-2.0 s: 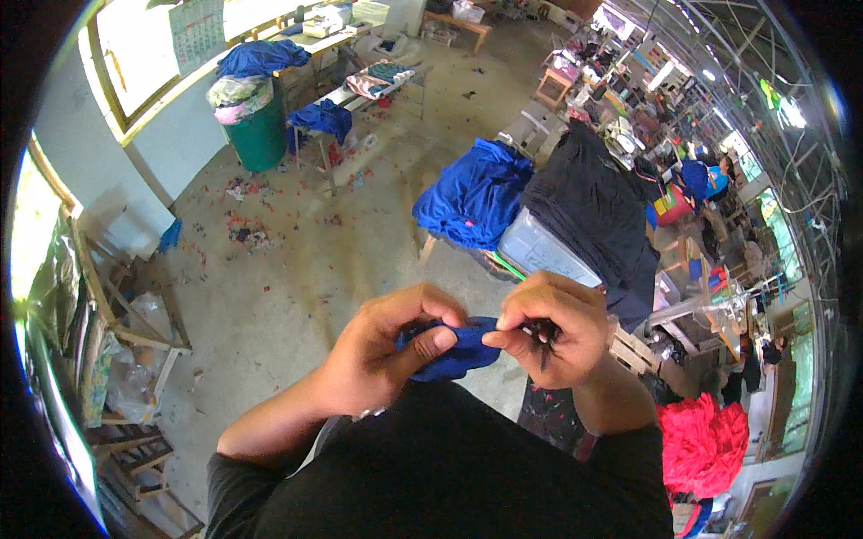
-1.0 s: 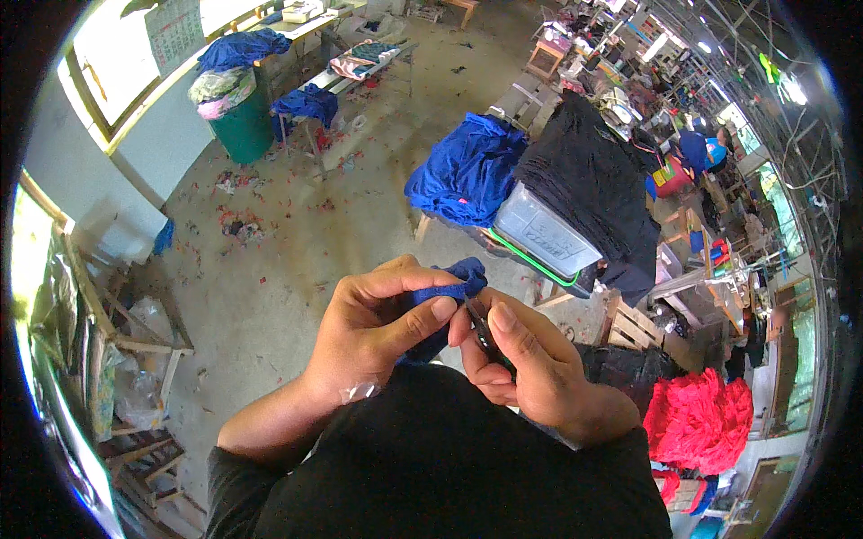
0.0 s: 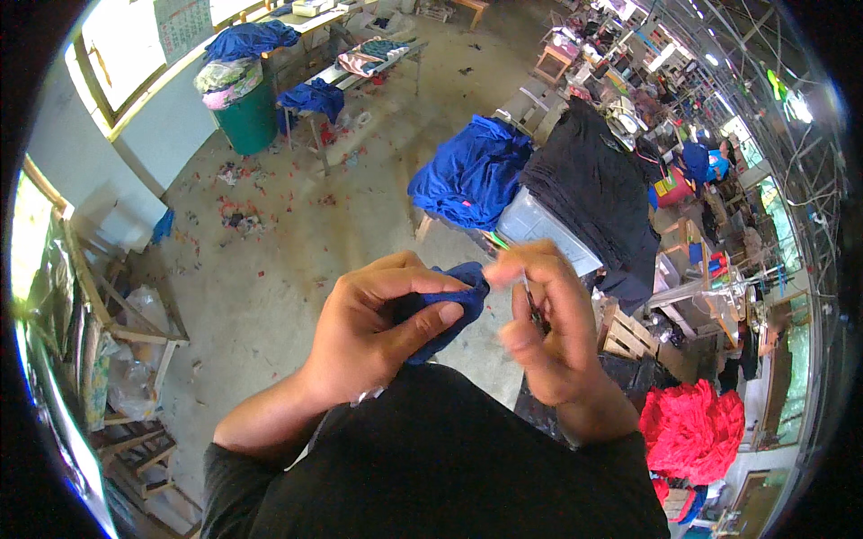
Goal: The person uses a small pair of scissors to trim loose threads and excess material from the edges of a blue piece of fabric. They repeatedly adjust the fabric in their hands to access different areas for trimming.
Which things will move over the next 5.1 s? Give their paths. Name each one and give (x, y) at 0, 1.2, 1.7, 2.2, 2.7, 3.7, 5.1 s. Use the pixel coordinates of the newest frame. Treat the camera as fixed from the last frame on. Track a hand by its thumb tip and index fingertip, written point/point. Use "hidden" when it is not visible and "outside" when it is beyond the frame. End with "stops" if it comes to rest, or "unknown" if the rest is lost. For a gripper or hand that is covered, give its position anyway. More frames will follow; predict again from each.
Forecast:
blue shirt: (445, 307) (467, 320) (475, 314) (457, 319) (456, 323) (431, 319) (422, 308)
small black thread scissors: (534, 307) (555, 304) (503, 350) (497, 346) (495, 345) (518, 305) (463, 322)
left hand: (456, 318)/(461, 296) (463, 310)/(458, 292) (467, 298)/(474, 293) (458, 301)/(479, 308) (456, 306)/(474, 315) (421, 319)/(422, 304) (435, 323)/(443, 307)
right hand: (501, 317)/(498, 290) (496, 299)/(513, 285) (512, 354)/(481, 350) (516, 331)/(470, 359) (505, 331)/(474, 360) (465, 304)/(487, 288) (452, 343)/(443, 338)

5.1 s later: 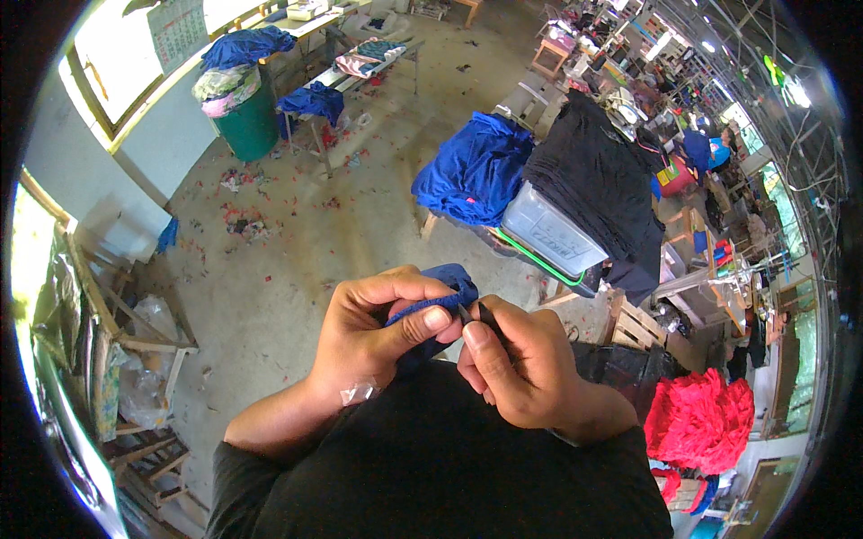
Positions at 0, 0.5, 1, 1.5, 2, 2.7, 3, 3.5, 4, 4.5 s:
blue shirt: (434, 307) (433, 313) (426, 319) (426, 311) (421, 308) (423, 302) (419, 302) (387, 327) (321, 388) (427, 517)
small black thread scissors: (475, 319) (476, 320) (484, 338) (529, 328) (514, 306) (536, 285) (505, 292) (459, 301) (360, 333) (445, 443)
left hand: (447, 321)/(455, 305) (447, 329)/(454, 306) (440, 328)/(447, 309) (437, 313)/(440, 297) (438, 319)/(439, 296) (433, 310)/(430, 294) (431, 312)/(430, 297) (393, 318)/(392, 307) (340, 388)/(332, 374) (449, 483)/(435, 474)
right hand: (465, 340)/(456, 336) (464, 340)/(455, 337) (456, 345)/(457, 342) (459, 318)/(472, 298) (448, 307)/(464, 296) (483, 279)/(498, 270) (442, 301)/(461, 277) (404, 309)/(419, 286) (337, 338)/(333, 347) (457, 468)/(434, 456)

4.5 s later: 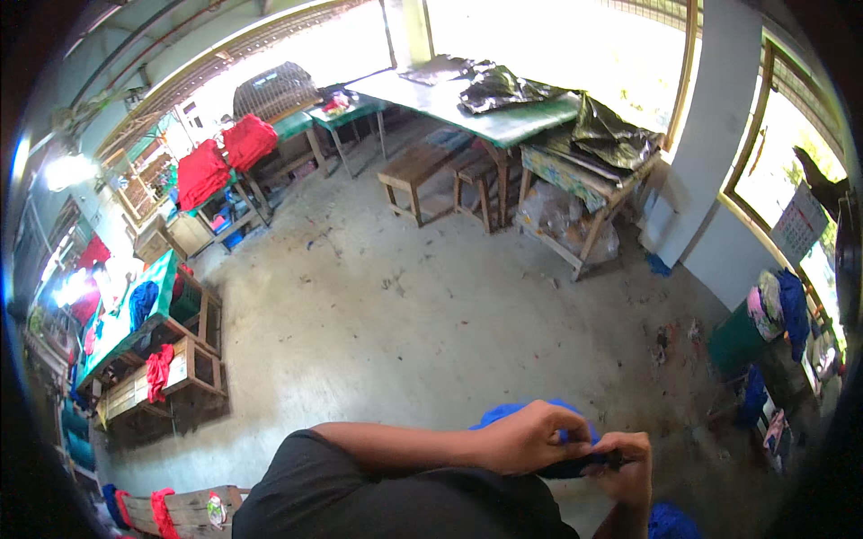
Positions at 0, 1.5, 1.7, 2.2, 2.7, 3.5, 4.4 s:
blue shirt: (533, 424) (483, 484) (482, 492) (489, 501) (495, 499) (479, 521) (537, 480)
small black thread scissors: (614, 459) (502, 522) (506, 531) outside hidden hidden outside
left hand: (586, 453)/(587, 446) (471, 519)/(469, 514) (491, 517)/(485, 513) (535, 505)/(519, 503) (550, 500)/(537, 502) (573, 501)/(560, 501) (568, 461)/(580, 459)
right hand: (585, 464)/(593, 451) (512, 512)/(486, 531) (518, 522)/(487, 537) (525, 535)/outside outside (506, 530)/(492, 537) (588, 509)/(595, 507)

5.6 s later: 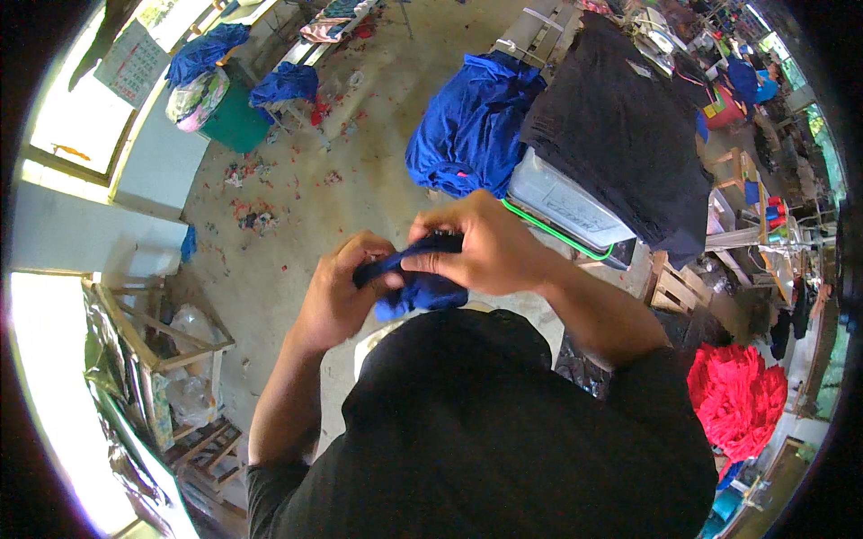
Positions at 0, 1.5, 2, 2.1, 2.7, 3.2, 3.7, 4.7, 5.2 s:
blue shirt: (421, 276) (512, 23) (494, 111) (494, 111) (494, 111) (494, 111) (494, 111) hidden hidden
small black thread scissors: hidden outside (631, 22) (635, 33) (645, 87) (571, 92) (447, 118) hidden hidden
black smartphone: (638, 69) (638, 69) (638, 69) (638, 69) (638, 69) (633, 89) (486, 81) (502, 248) (536, 393)
left hand: (399, 276)/(389, 267) outside (375, 134)/(375, 133) (370, 126)/(370, 128) (395, 27)/(389, 42) (453, 14)/(454, 24) (516, 44)/(520, 92) (515, 276)/(500, 273) (535, 417)/(522, 407)
right hand: (414, 271)/(423, 255) outside (477, 221)/(476, 221) (462, 219)/(464, 221) (636, 78)/(638, 92) (640, 84)/(637, 94) (457, 89)/(456, 102) (292, 325)/(288, 318) (338, 396)/(329, 381)

